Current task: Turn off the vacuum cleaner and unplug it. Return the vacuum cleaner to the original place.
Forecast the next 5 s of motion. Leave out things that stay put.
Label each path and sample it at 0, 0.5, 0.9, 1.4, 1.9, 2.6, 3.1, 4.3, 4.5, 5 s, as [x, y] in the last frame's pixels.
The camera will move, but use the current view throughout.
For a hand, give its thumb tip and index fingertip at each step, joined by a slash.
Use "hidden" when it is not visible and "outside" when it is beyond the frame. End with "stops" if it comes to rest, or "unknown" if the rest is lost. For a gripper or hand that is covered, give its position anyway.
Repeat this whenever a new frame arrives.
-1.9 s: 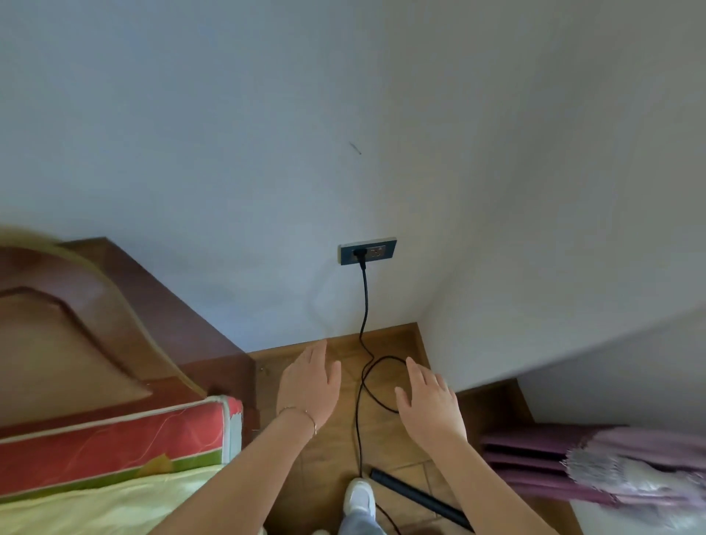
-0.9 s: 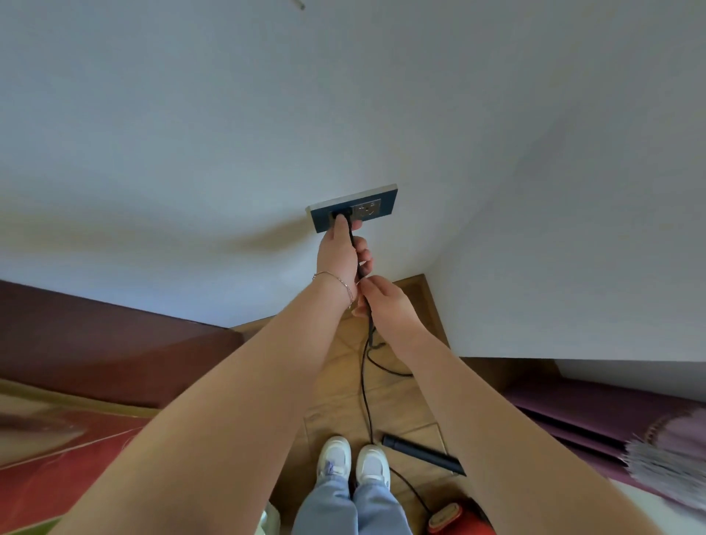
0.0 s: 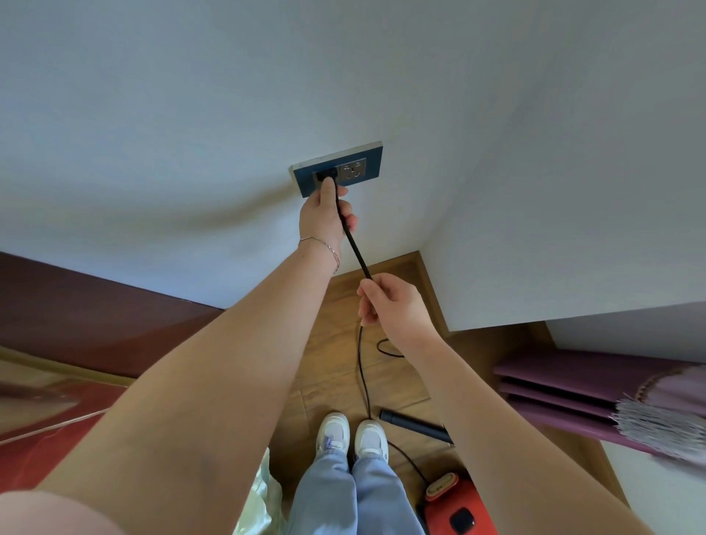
black power cord with plug: [354, 246] [358, 253] [398, 324] [451, 383] [424, 414] [414, 402] [417, 401] outside outside outside
left hand: [326, 183]/[347, 194] [332, 186]/[348, 200] [379, 269]/[390, 279] [432, 344]/[441, 355] [380, 384]/[383, 386] [373, 351]/[361, 346] [379, 354]/[380, 355] outside outside outside
right hand: [365, 280]/[356, 297] [363, 286]/[354, 297] [413, 368]/[405, 376] [467, 451]/[454, 463] [427, 462]/[415, 470] [415, 428]/[408, 426] [417, 427]/[408, 424] outside outside outside

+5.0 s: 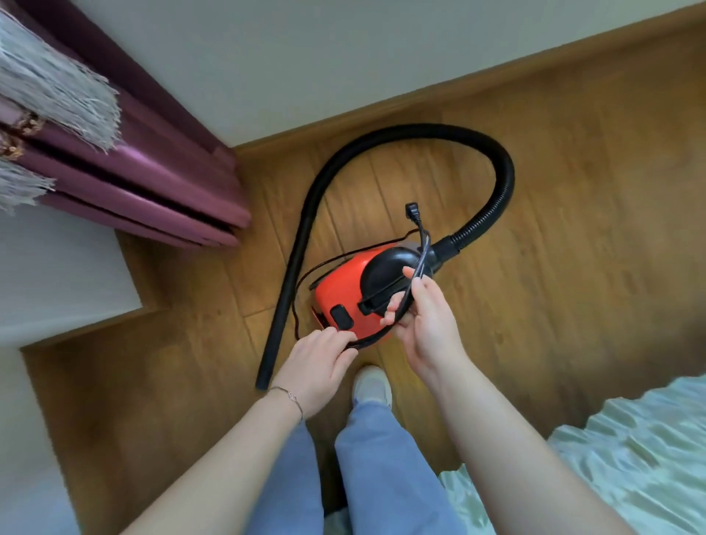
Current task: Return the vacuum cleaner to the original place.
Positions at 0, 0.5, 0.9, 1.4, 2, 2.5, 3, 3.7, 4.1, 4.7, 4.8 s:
red and black vacuum cleaner: [366, 291] [366, 291] [366, 291] [366, 291] [366, 291] [371, 291] [376, 295] [412, 319] [554, 362] outside hidden
black power cord with plug: [422, 256] [409, 283] [397, 285] [407, 275] [416, 273] [409, 276] [404, 278] [472, 286] outside hidden hidden
black vacuum hose with wand: [289, 287] [289, 287] [289, 287] [289, 287] [289, 287] [289, 287] [290, 261] [328, 230] [561, 125] hidden hidden
left hand: [354, 345]/[357, 331] [328, 322]/[318, 326] [332, 321]/[347, 315] [338, 324]/[381, 301] [370, 305]/[364, 309] [312, 276]/[318, 281] [293, 287]/[281, 273] [324, 259]/[315, 223] [590, 222]/[562, 93] unknown
right hand: [415, 277]/[399, 273] [390, 298]/[393, 299] [391, 298]/[392, 302] [405, 284]/[399, 299] [404, 284]/[404, 294] [394, 282]/[383, 285] [395, 280]/[383, 286] [444, 300]/[430, 307] outside unknown

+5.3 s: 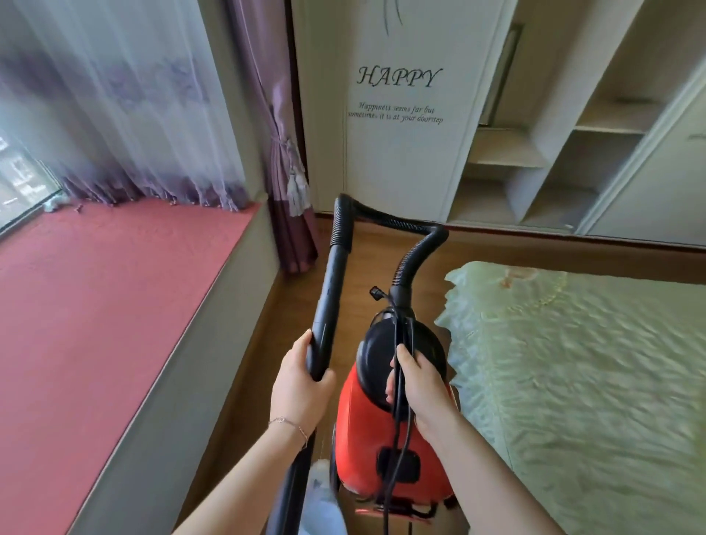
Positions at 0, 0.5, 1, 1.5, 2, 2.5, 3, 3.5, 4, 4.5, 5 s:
red and black vacuum cleaner: [392, 410] [389, 249] [440, 179] [482, 146] [523, 123] [596, 136] [672, 136] outside outside outside outside
black power cord with plug: [400, 333] [416, 210] [459, 155] [505, 131] [562, 113] [638, 132] outside outside outside outside outside
black vacuum hose with wand: [323, 331] [365, 204] [420, 147] [476, 116] [532, 97] [612, 113] [691, 110] outside outside outside outside
left hand: [329, 369]/[312, 328] [365, 227]/[356, 203] [420, 164]/[412, 145] [472, 132]/[472, 120] [519, 114]/[531, 104] [595, 126]/[607, 118] [674, 124]/[684, 115] outside outside outside outside
right hand: [399, 346]/[389, 367] [413, 222]/[402, 232] [455, 162]/[445, 168] [501, 136]/[491, 142] [555, 118]/[541, 121] [627, 135]/[613, 138] outside/[690, 137] outside outside outside outside

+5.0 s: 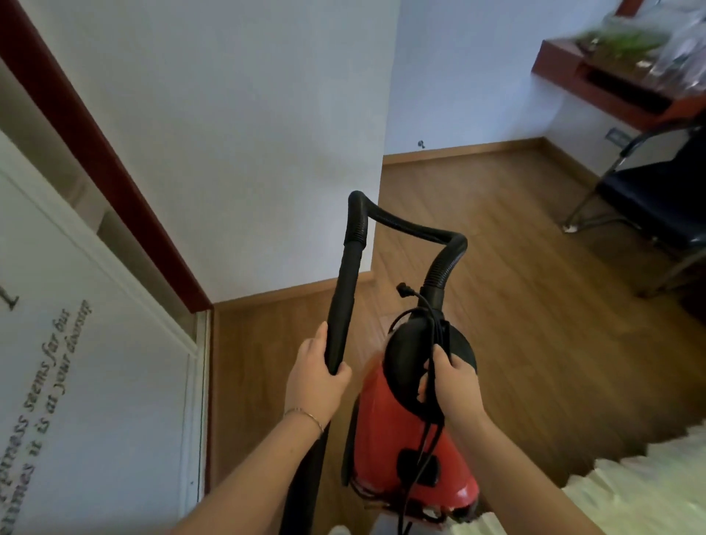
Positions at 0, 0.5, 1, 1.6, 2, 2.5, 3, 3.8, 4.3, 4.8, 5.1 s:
red and black vacuum cleaner: [413, 419] [455, 284] [525, 223] [568, 160] [573, 133] [561, 105] [511, 90] [476, 87] [456, 105] [436, 136] [430, 142]
black power cord with plug: [434, 331] [481, 237] [555, 189] [584, 135] [579, 111] [561, 84] [516, 74] [484, 80] [465, 101] [445, 132] [437, 138]
black vacuum hose with wand: [340, 320] [421, 218] [501, 168] [537, 119] [540, 101] [528, 78] [492, 66] [470, 71] [444, 99] [425, 131] [420, 141]
left hand: [344, 355]/[325, 312] [417, 241]/[411, 213] [496, 187]/[496, 164] [537, 132]/[534, 118] [542, 112]/[537, 98] [532, 88]/[522, 75] [494, 75]/[487, 64] [466, 77]/[464, 70] [440, 101]/[442, 96] [421, 133]/[424, 130] [416, 142]/[419, 138]
right hand: [434, 348]/[423, 370] [476, 248]/[465, 258] [549, 196]/[538, 202] [581, 141]/[573, 149] [578, 116]/[574, 122] [560, 89]/[557, 95] [514, 80]/[510, 83] [479, 83]/[475, 83] [458, 102]/[456, 104] [438, 133]/[436, 135] [430, 138]/[429, 138]

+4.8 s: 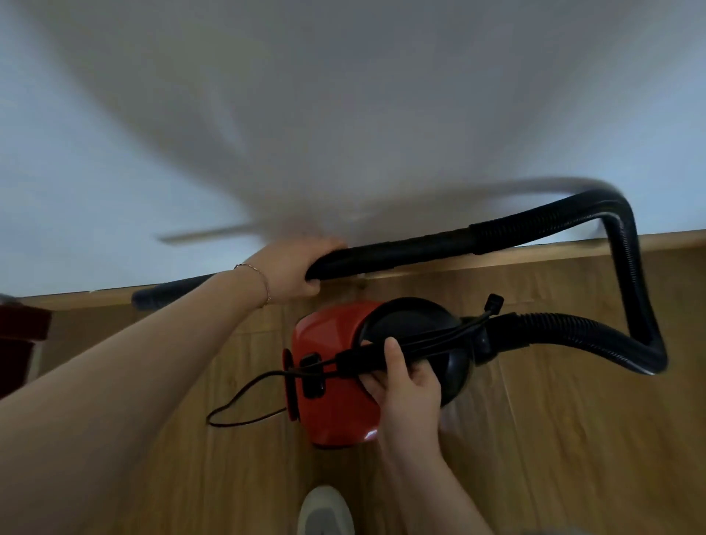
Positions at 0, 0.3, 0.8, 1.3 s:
red and black vacuum cleaner: [373, 370] [351, 351] [347, 345] [343, 346]
black power cord with plug: [436, 339] [398, 319] [393, 315] [390, 325]
left hand: [318, 280]/[345, 249] [323, 276]/[343, 244] [324, 277]/[344, 248] [318, 281]/[329, 251]
right hand: [390, 339]/[382, 335] [360, 315]/[355, 313] [360, 311]/[354, 312] [351, 320]/[346, 318]

